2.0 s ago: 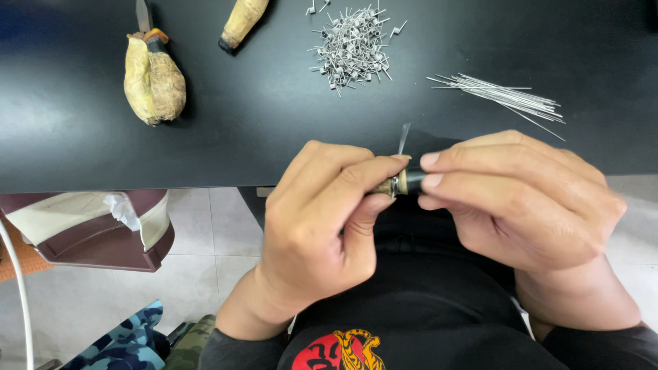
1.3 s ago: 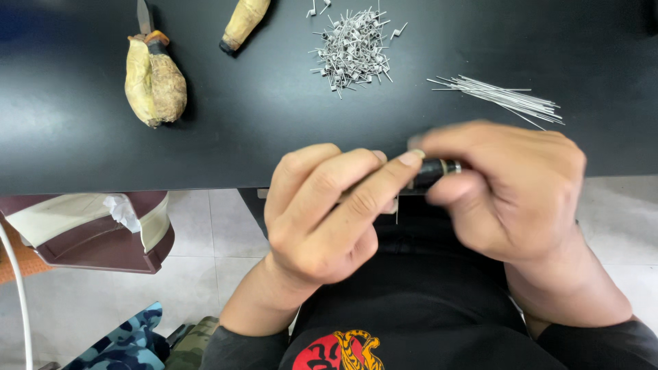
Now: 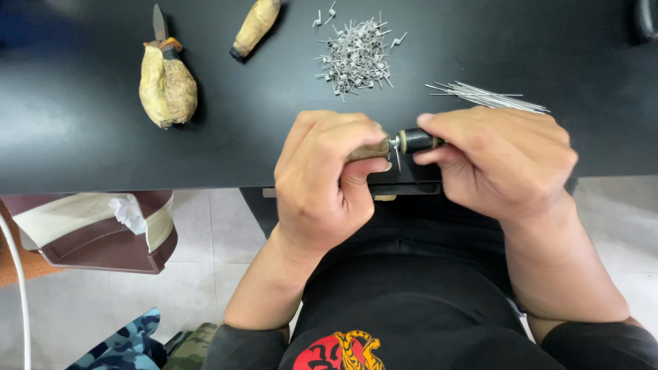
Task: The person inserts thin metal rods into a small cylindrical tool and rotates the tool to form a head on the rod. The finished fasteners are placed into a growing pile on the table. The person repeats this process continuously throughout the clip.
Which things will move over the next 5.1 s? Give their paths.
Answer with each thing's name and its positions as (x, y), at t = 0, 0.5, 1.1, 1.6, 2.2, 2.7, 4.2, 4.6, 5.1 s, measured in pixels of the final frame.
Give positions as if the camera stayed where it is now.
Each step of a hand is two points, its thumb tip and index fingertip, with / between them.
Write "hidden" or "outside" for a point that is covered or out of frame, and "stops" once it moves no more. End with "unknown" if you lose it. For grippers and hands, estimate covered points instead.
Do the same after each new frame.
wooden-handled tool with metal pin: (368, 151) (372, 152) (356, 157) (335, 144) (293, 116) (273, 86) (276, 53) (266, 57) (269, 59)
black-tipped cylindrical winding tool: (424, 140) (432, 140) (436, 142) hidden hidden (513, 131) (421, 4) (405, 32) (449, 10)
thin metal rod: (397, 150) (396, 154) (387, 148) (362, 126) hidden hidden hidden hidden hidden
left hand: (373, 148)/(377, 138) (381, 154)/(394, 131) (369, 167)/(347, 141) (365, 134)/(357, 125) (292, 108)/(318, 92) (278, 71)/(309, 61) (287, 61)/outside (279, 64)/(300, 20) (280, 64)/(307, 27)
right hand: (422, 143)/(425, 124) (414, 138)/(423, 128) (427, 142)/(400, 110) (467, 116)/(505, 72) (470, 109)/(479, 129) (466, 108)/(472, 116) (378, 68)/outside (369, 71)/(352, 55) (372, 74)/(351, 44)

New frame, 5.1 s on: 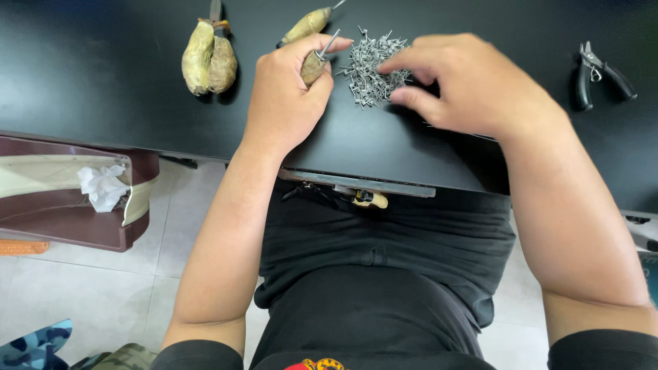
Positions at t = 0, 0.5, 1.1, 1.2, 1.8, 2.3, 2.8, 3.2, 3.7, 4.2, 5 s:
wooden-handled tool with metal pin: (313, 66) (320, 86) (314, 75) (314, 74) (310, 67) (380, 169) (389, 186) (392, 197) (395, 192) (389, 164) (393, 174)
black-tipped cylindrical winding tool: (463, 61) (506, 50) (516, 89) (517, 95) (527, 131) (484, 171) hidden hidden hidden (454, 167) (435, 174)
thin metal rod: hidden hidden hidden hidden (479, 106) (430, 172) (412, 200) (413, 215) (414, 207) (407, 128) (413, 141)
left hand: (321, 72)/(351, 48) (371, 121)/(363, 52) (371, 98)/(353, 51) (369, 94)/(354, 51) (297, 34)/(338, 48) (386, 166)/(405, 139) (401, 184)/(422, 155) (403, 199)/(426, 169) (409, 202)/(425, 172) (391, 162)/(407, 138) (398, 170)/(410, 157)
right hand: (393, 98)/(379, 72) (445, 62)/(451, 46) (465, 116)/(470, 129) (465, 117)/(468, 128) (496, 111)/(489, 115) (430, 166)/(435, 170) (418, 187)/(421, 196) (424, 190)/(419, 209) (442, 186)/(425, 204) (428, 180)/(443, 152) (441, 170)/(437, 177)

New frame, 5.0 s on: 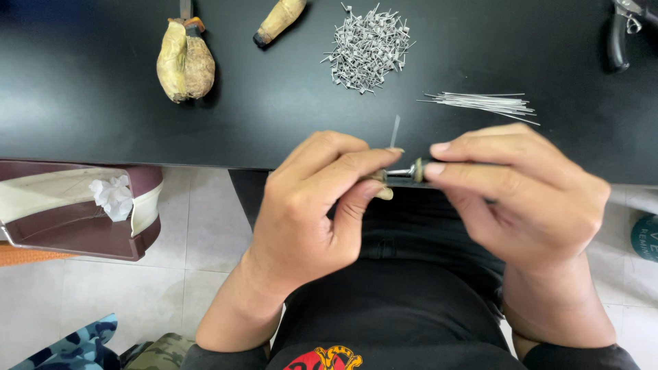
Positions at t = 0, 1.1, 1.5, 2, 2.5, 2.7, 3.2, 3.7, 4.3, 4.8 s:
wooden-handled tool with metal pin: (374, 178) (378, 168) (375, 168) (385, 167) (395, 167) (374, 161) (388, 152) hidden hidden (379, 163)
black-tipped cylindrical winding tool: (427, 171) (439, 160) (433, 164) (434, 162) (433, 160) (434, 158) (427, 149) hidden hidden (515, 140)
thin metal rod: (394, 139) hidden hidden (405, 171) (409, 163) (407, 170) (403, 148) hidden hidden hidden
thin metal rod: hidden hidden hidden hidden hidden hidden hidden hidden (455, 92) (453, 129)
left hand: (377, 174)/(394, 156) (384, 149)/(417, 142) (383, 151)/(418, 145) (378, 148)/(419, 141) (379, 147)/(408, 143) (368, 147)/(423, 140) (376, 154)/(388, 161) (348, 86)/(336, 71) (334, 85)/(335, 74) (380, 170)/(412, 129)
right hand: (434, 166)/(429, 174) (419, 173)/(433, 150) (454, 140)/(441, 196) (461, 146)/(453, 190) (457, 142)/(451, 182) (451, 145)/(426, 148) (429, 138)/(407, 149) (452, 112)/(477, 74) (475, 88)/(480, 102) (457, 124)/(464, 134)

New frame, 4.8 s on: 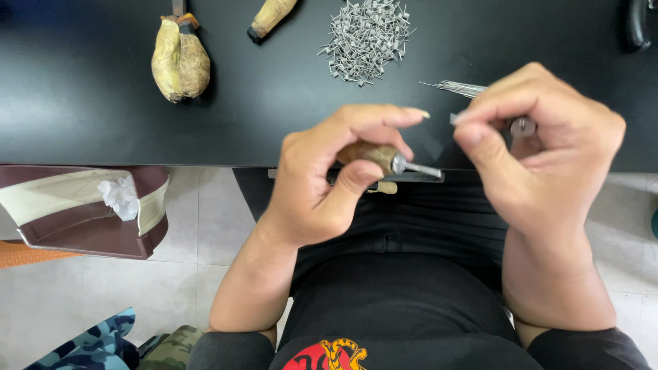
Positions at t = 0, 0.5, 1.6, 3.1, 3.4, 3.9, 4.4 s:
wooden-handled tool with metal pin: (374, 158) (383, 187) (387, 163) (389, 171) (374, 164) stops
black-tipped cylindrical winding tool: (521, 128) hidden (457, 156) (438, 168) (441, 157) (439, 157) (432, 159)
thin metal rod: (455, 119) (410, 195) (405, 120) (408, 141) (401, 181) (405, 175) (403, 173)
left hand: (374, 166)/(410, 120) (389, 184)/(424, 137) (386, 159)/(408, 132) (386, 162)/(388, 172) (383, 146)/(417, 139) (375, 144)/(418, 141) (373, 143)/(415, 141)
right hand: (458, 113)/(467, 123) (431, 151)/(419, 190) (441, 145)/(437, 135) (449, 184)/(439, 157) (420, 196)/(438, 119) (461, 165)/(425, 132) (464, 141)/(449, 193)

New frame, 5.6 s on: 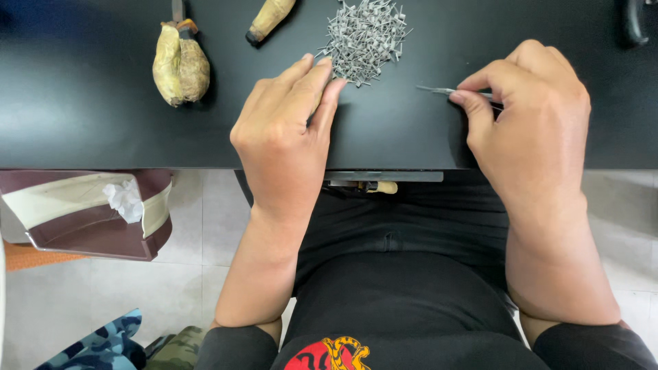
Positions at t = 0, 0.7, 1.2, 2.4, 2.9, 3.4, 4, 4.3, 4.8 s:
wooden-handled tool with metal pin: hidden (380, 170) (384, 195) (371, 156) (386, 177) (387, 172) (382, 165) (372, 166) (372, 167)
black-tipped cylindrical winding tool: hidden (505, 147) hidden (438, 143) (433, 172) (433, 167) (433, 159) stops
thin metal rod: hidden (438, 146) (411, 206) (391, 114) (407, 146) (419, 192) (407, 138) (400, 177) (405, 178)
left hand: (337, 75)/(326, 64) (383, 172)/(404, 111) (392, 203)/(416, 135) (371, 156)/(393, 129) (394, 174)/(409, 159) (379, 168)/(385, 176) (385, 170)/(381, 165) (378, 148)/(415, 140) (378, 146)/(421, 141)
right hand: (463, 89)/(468, 94) (439, 130)/(447, 142) (426, 177)/(419, 199) (449, 127)/(433, 127) (441, 158)/(415, 179) (436, 170)/(436, 145) (442, 164)/(430, 144) (449, 169)/(419, 143) (466, 141)/(445, 193)

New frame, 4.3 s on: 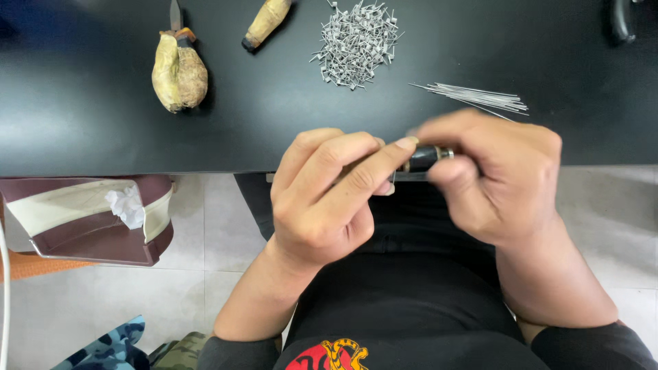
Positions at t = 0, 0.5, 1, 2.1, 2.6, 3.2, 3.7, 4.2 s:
wooden-handled tool with metal pin: (366, 166) (366, 167) (365, 168) (311, 99) (314, 107) (376, 187) stops
black-tipped cylindrical winding tool: (429, 157) (429, 161) (427, 162) hidden hidden (492, 182) hidden hidden
thin metal rod: hidden hidden hidden hidden hidden (429, 178) (403, 208) (401, 205)
left hand: (371, 149)/(407, 141) (372, 147)/(413, 142) (368, 148)/(409, 144) (333, 77)/(318, 68) (322, 97)/(331, 66) (383, 186)/(419, 146) (389, 199)/(422, 156) (391, 201)/(421, 157)
right hand: (441, 168)/(413, 143) (457, 140)/(440, 193) (450, 137)/(433, 190) (443, 102)/(471, 53) (460, 81)/(467, 91) (429, 177)/(431, 181) (414, 186)/(412, 200) (417, 172)/(411, 200)

